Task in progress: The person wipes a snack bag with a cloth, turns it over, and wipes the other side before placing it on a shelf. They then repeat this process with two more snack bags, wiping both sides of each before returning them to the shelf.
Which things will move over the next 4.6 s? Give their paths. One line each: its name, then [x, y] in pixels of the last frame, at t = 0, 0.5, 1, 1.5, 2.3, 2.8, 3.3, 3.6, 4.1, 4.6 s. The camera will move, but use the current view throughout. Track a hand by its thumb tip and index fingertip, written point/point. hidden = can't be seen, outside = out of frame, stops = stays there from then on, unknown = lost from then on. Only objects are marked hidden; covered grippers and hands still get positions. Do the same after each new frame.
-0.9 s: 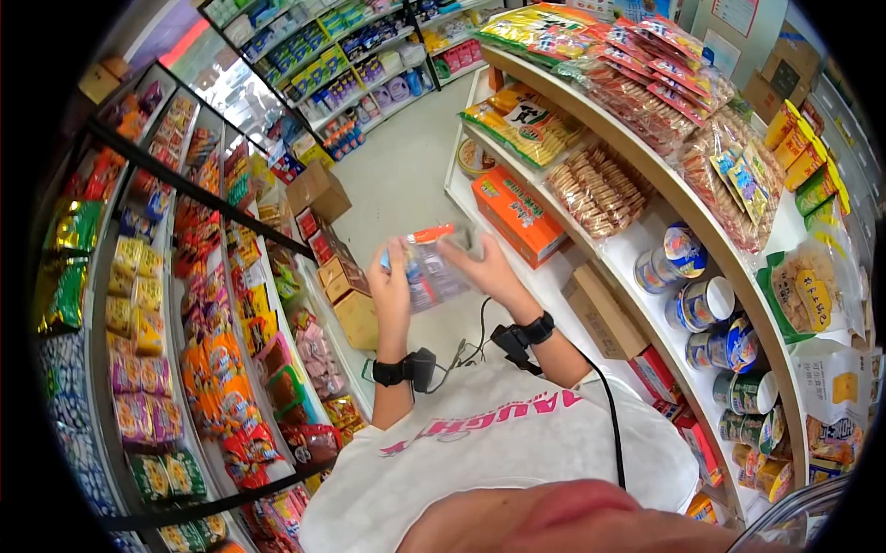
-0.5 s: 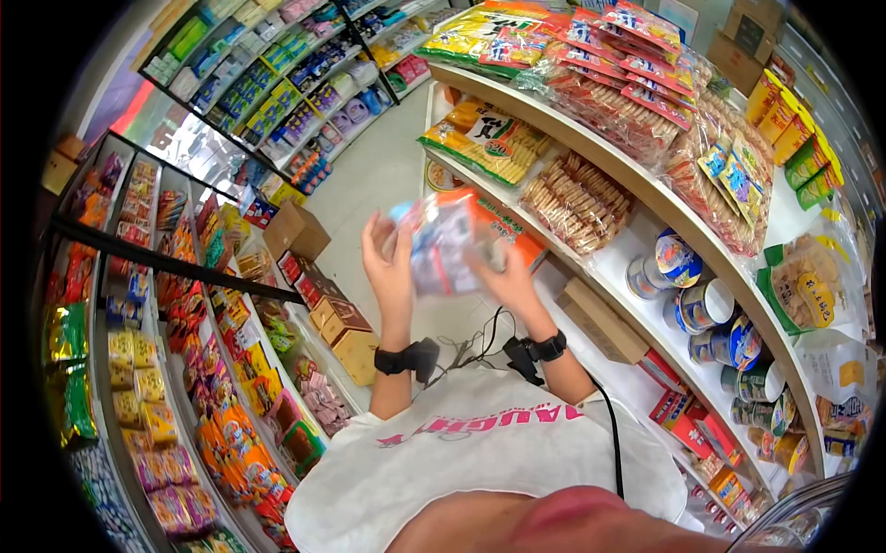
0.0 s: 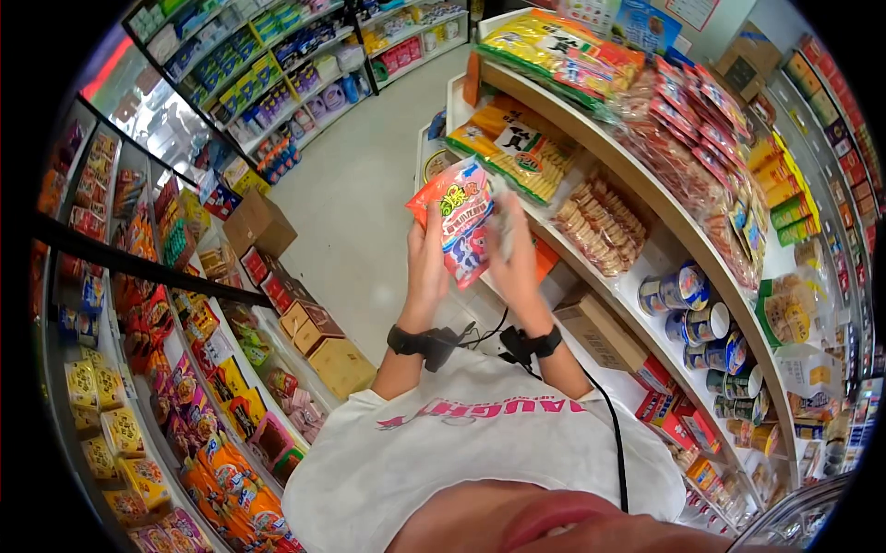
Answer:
red and pink snack bag: [458, 218] [459, 151] [558, 60] [607, 57] hidden hidden hidden hidden hidden hidden
grey cleaning cloth: [500, 225] [515, 176] [595, 97] [587, 66] [321, 282] outside outside outside outside outside
left hand: [431, 201]/[451, 193] [451, 174]/[452, 160] [543, 79]/[538, 68] [565, 58]/[555, 48] [354, 405]/[334, 392] outside outside outside outside outside
right hand: [486, 235]/[498, 198] [496, 176]/[499, 169] [584, 92]/[597, 85] [589, 77]/[605, 52] [302, 262]/[292, 268] outside outside outside outside outside

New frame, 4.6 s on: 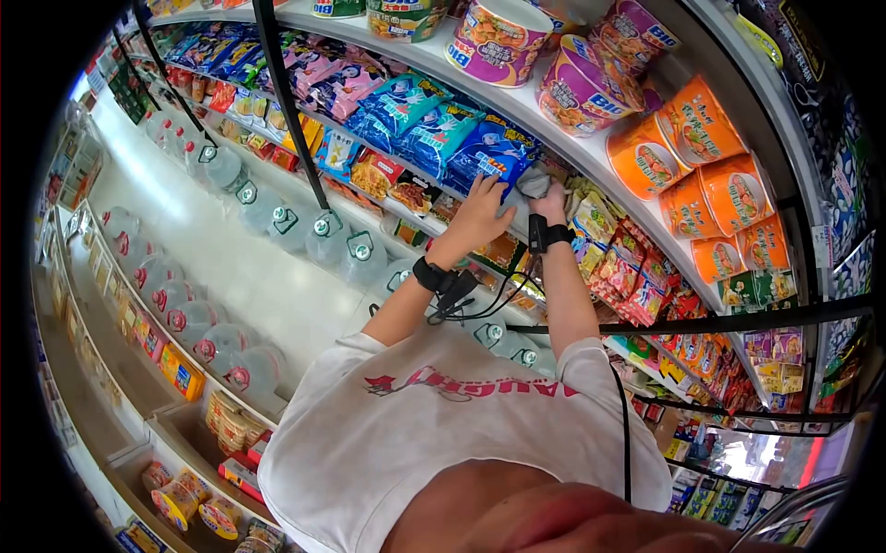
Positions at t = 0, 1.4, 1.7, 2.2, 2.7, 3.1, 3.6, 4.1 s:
grey cleaning cloth: [534, 182] [541, 183] [554, 175] [567, 259] [629, 424] [611, 492] [616, 529] [609, 519]
red and pink snack bag: hidden hidden hidden [547, 204] [627, 393] [611, 457] [603, 497] [612, 493]
left hand: [514, 211]/[505, 184] [507, 213]/[503, 188] [502, 211]/[501, 186] [535, 211]/[557, 231] [615, 395]/[617, 396] [631, 456]/[624, 451] [617, 506]/[629, 493] [618, 492]/[649, 473]
right hand: [550, 173]/[539, 165] [547, 171]/[554, 173] [547, 170]/[563, 163] [569, 265]/[579, 251] [605, 434]/[629, 421] [618, 493]/[618, 478] [622, 517]/[622, 512] [615, 505]/[614, 505]

